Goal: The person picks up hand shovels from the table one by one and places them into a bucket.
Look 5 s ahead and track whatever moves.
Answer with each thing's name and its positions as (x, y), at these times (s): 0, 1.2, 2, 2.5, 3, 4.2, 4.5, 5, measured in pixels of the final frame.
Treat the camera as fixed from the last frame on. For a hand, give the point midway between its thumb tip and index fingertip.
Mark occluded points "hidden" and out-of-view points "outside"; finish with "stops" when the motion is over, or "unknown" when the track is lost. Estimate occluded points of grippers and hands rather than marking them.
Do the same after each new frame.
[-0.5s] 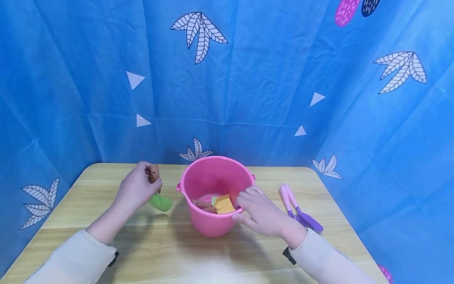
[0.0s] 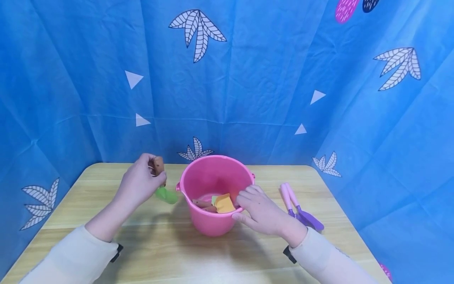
green shovel with wooden handle: (161, 187) (160, 165) (168, 160) (180, 157) (197, 167) (217, 191) (217, 194) (218, 200)
left hand: (156, 171) (154, 147) (163, 138) (176, 136) (195, 149) (219, 178) (220, 181) (222, 188)

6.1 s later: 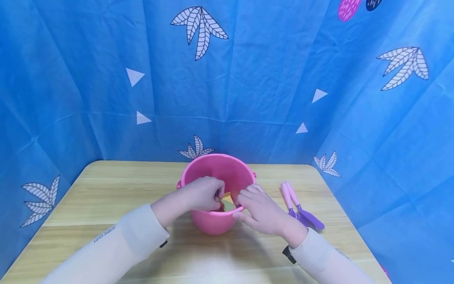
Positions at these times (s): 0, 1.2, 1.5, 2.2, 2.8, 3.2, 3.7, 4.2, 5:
left hand: (217, 205) (215, 207) (217, 204) (209, 200) (206, 207) (206, 210) stops

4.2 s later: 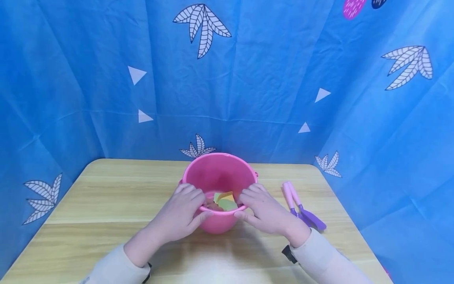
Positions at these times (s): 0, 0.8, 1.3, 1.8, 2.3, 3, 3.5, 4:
right hand: (233, 214) (237, 210) (241, 205) (255, 195) (269, 186) (283, 182) (285, 183) (286, 185)

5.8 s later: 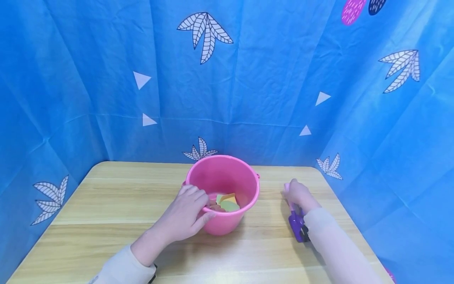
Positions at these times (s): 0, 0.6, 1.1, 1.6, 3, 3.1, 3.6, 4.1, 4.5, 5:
purple square shovel with pink handle: (292, 209) (290, 203) (290, 196) (288, 192) (286, 178) (286, 177) (287, 170) (289, 164) (293, 157) (291, 149)
right hand: (286, 189) (285, 182) (286, 176) (286, 172) (289, 161) (289, 159) (289, 153) (293, 147) (293, 138) (287, 129)

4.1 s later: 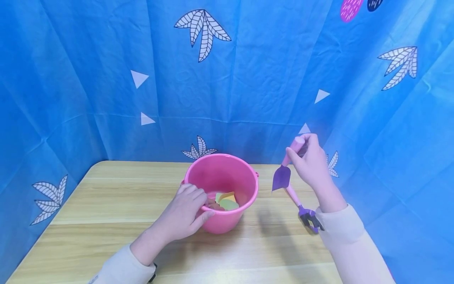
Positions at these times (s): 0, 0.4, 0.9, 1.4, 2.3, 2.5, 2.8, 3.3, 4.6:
purple square shovel with pink handle: (285, 163) (285, 156) (279, 147) (264, 144) (237, 160) (234, 163) (230, 166) (227, 170) (223, 179)
right hand: (292, 145) (292, 136) (285, 127) (268, 124) (234, 144) (231, 147) (228, 152) (224, 157) (219, 167)

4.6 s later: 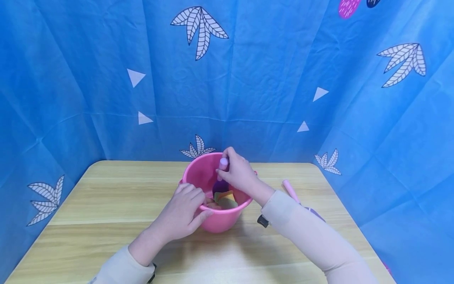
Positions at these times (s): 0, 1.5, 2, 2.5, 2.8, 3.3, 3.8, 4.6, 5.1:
purple square shovel with pink handle: (221, 178) (222, 193) stops
right hand: (217, 166) (225, 196) (223, 197) (221, 196) (225, 192) (232, 181) (244, 173) (264, 164) (275, 164)

